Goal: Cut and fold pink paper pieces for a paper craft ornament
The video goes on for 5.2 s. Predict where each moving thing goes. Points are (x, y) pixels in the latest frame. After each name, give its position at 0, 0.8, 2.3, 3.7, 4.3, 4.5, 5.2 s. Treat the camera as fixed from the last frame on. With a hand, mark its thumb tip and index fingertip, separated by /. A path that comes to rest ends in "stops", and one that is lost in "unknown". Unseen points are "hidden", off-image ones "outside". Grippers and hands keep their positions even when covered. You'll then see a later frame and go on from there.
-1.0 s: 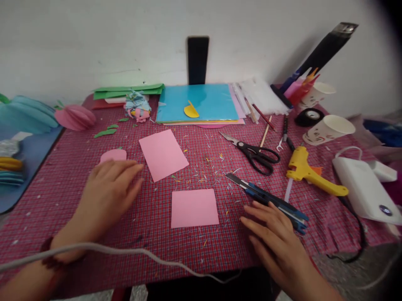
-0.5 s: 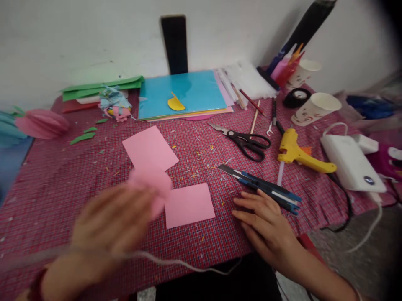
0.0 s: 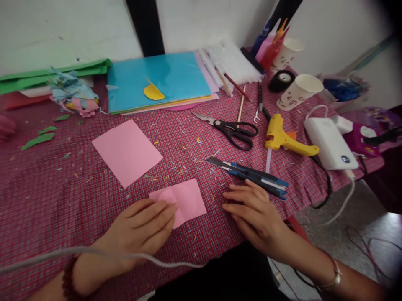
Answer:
pink peach-shaped paper cutouts: (183, 202) (182, 204) (176, 206) stops
left hand: (160, 230)/(176, 224) (162, 223)/(178, 218) (181, 250)/(182, 230) (158, 213)/(168, 191) (158, 217)/(179, 203) (162, 221)/(176, 212) (162, 222)/(170, 226)
right hand: (236, 215)/(223, 209) (212, 213)/(197, 210) (201, 225)/(184, 219) (201, 225)/(185, 220) (200, 226)/(184, 220) (200, 226)/(184, 220) (208, 210)/(193, 193)

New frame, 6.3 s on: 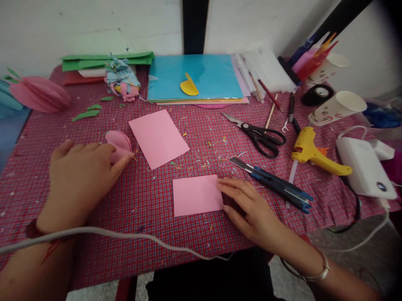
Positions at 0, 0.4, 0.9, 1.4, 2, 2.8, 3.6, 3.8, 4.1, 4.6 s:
medium pink paper sheet: (158, 138) (158, 138) (158, 138) (158, 138) (161, 135) (199, 160) (192, 159) (195, 159) stops
left hand: (130, 157)/(113, 161) (144, 165)/(160, 158) (161, 169)/(164, 157) (170, 160)/(165, 154) (178, 153)/(173, 131) (217, 200)/(222, 184) (168, 144)/(173, 157) (145, 132)/(166, 153) (158, 140)/(170, 155) (173, 154)/(176, 156)
right hand: (227, 206)/(214, 188) (233, 197)/(214, 184) (213, 170)/(200, 155) (218, 167)/(208, 154) (216, 168)/(205, 156) (221, 160)/(217, 159) (216, 163)/(211, 164) stops

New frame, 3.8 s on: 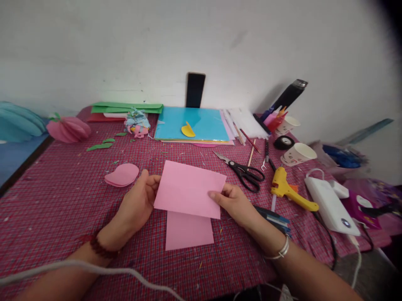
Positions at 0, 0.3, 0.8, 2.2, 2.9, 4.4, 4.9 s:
medium pink paper sheet: (190, 190) (190, 191) (191, 191) (177, 179) stops
left hand: (153, 166)/(166, 184) (162, 173)/(170, 186) (172, 185)/(174, 187) (161, 173)/(163, 185) (158, 175)/(158, 166) unknown
right hand: (208, 193)/(205, 193) (207, 193)/(204, 194) (209, 193)/(205, 194) (221, 179)/(219, 168) (217, 186)/(212, 178) (213, 192)/(206, 189) (213, 194)/(206, 192)

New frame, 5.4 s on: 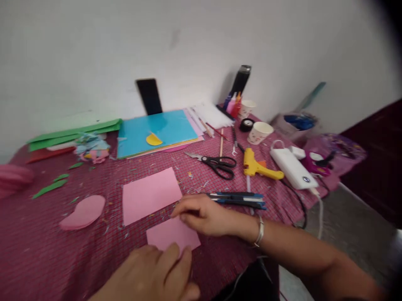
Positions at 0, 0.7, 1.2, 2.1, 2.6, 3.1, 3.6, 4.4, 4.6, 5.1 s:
large pink paper sheet: hidden hidden hidden hidden hidden hidden (159, 149) (159, 149) (159, 149) (167, 145)
blue-topped pack of colored paper: (156, 133) (156, 133) (156, 133) (156, 133) (156, 133) (158, 128) (157, 124) (155, 124) (155, 127) (156, 128)
right hand: (183, 219)/(172, 221) (181, 249)/(192, 246) (195, 160)/(188, 158) (186, 152)/(178, 151) (186, 149)/(179, 151) (188, 149)/(179, 148) unknown

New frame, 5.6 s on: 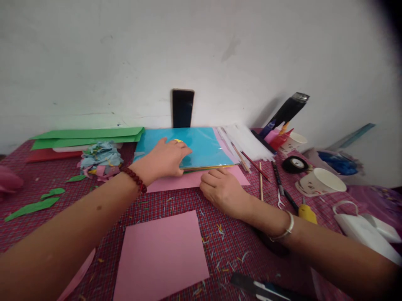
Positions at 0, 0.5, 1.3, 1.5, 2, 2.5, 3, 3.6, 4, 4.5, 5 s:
medium pink paper sheet: (162, 254) (162, 254) (166, 251) (165, 241) outside outside outside outside (152, 286) (148, 299) outside
large pink paper sheet: (193, 180) (195, 198) (267, 225) (281, 175) (237, 150) (247, 187) stops
left hand: (180, 168)/(190, 156) (183, 174)/(184, 156) (139, 299)/(160, 274) (147, 279)/(147, 280) outside outside unknown
right hand: (200, 186)/(203, 192) (230, 212)/(236, 225) (392, 207)/(362, 205) (358, 159)/(344, 158) (324, 163)/(307, 154) outside outside outside outside outside/(208, 297) outside

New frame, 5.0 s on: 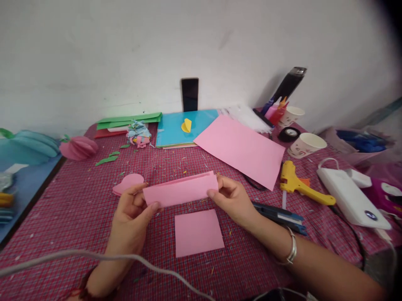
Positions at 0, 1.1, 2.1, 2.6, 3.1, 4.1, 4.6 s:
medium pink paper sheet: (181, 190) (186, 201) (178, 212) hidden hidden (79, 245) (79, 245)
small pink paper sheet: (199, 232) (199, 232) (199, 232) (199, 232) (199, 232) (203, 201) (198, 206)
left hand: (160, 202)/(149, 191) (176, 221)/(172, 228) (176, 216)/(178, 207) unknown
right hand: (208, 192)/(219, 198) (197, 200)/(203, 204) (201, 197)/(201, 197) (203, 236)/(191, 212) (203, 229)/(203, 231) (205, 196)/(205, 199) (207, 187)/(209, 191)

